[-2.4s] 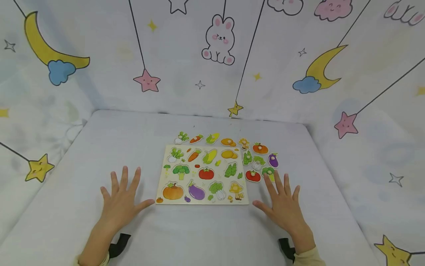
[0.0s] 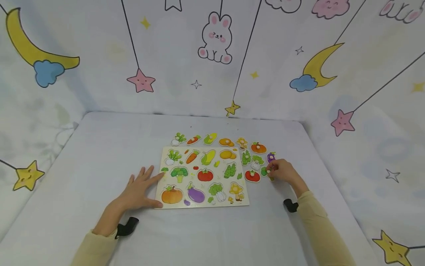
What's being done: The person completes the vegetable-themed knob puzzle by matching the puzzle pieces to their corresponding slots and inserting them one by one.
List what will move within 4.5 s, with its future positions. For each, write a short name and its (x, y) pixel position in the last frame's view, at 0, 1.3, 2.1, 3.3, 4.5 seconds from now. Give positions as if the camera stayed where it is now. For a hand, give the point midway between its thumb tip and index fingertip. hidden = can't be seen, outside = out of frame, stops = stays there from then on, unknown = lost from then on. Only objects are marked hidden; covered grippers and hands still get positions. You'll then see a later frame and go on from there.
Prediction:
green broccoli puzzle piece: (266, 171) (183, 170) (177, 173) stops
right hand: (269, 174) (188, 171) (180, 175) (251, 170) (249, 171)

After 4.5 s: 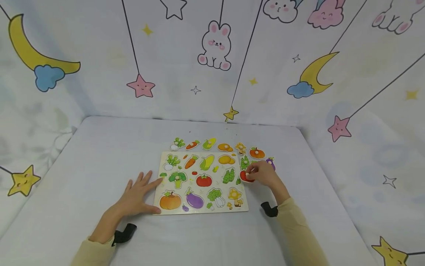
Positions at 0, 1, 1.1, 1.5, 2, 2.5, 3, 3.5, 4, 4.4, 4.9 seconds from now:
red tomato puzzle piece: (247, 176) (203, 181) stops
purple eggplant puzzle piece: (271, 163) (271, 163) (271, 163) (271, 163) (271, 163) (271, 163) (270, 165) (270, 164) (253, 167) (212, 188) (194, 199)
right hand: (248, 176) (205, 181) (204, 181) (204, 181) (229, 171) (268, 160) (271, 163) (271, 163) (252, 165) (211, 187) (192, 200)

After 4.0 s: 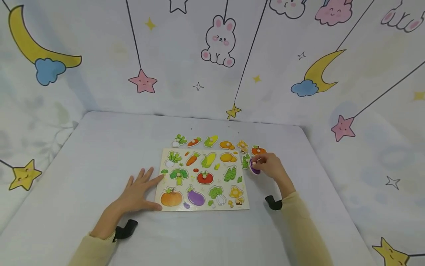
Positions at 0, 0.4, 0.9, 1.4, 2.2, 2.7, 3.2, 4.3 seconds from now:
purple eggplant puzzle piece: (255, 166) (214, 186) (195, 197) stops
green and white cabbage puzzle piece: (257, 165) (257, 165) (257, 165) (257, 165) (257, 165) (257, 165) (257, 165) (218, 192)
right hand: (254, 164) (213, 186) (193, 198) (193, 200) (228, 173) (258, 165) (258, 167) (220, 193)

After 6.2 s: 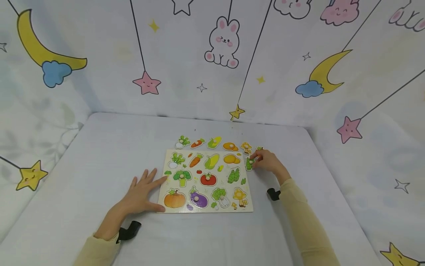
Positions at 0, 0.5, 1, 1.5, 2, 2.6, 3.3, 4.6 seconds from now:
green pea pods puzzle piece: (250, 163) (249, 163) (243, 169) (234, 176) stops
orange pumpkin puzzle piece: (260, 149) (260, 149) (260, 149) (260, 149) (260, 149) (260, 149) (261, 153) (180, 194)
right hand: (253, 163) (252, 163) (245, 168) (235, 176) (235, 176) (262, 150) (263, 153) (183, 194)

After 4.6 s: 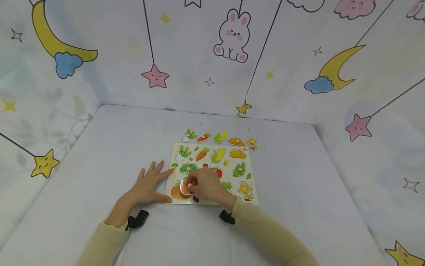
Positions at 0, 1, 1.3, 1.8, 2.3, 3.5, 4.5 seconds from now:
orange pumpkin puzzle piece: (187, 186) (179, 192) stops
yellow mushroom puzzle piece: (252, 143) (252, 143) (252, 143) (252, 143) (253, 144) (249, 180) (246, 190)
right hand: (190, 187) (178, 193) (186, 181) (246, 138) (253, 143) (250, 181) (247, 193)

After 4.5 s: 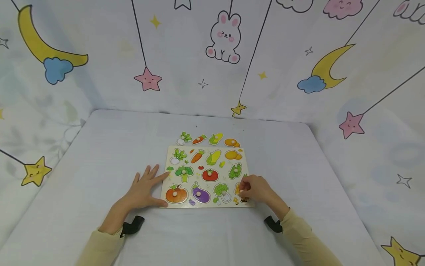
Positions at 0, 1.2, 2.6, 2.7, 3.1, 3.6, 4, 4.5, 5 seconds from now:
golden potato puzzle piece: (232, 143) (232, 143) (232, 155) stops
right hand: (243, 194) (233, 144) (235, 156) (234, 156) (235, 155) (234, 155) (222, 136) (217, 139) (216, 142)

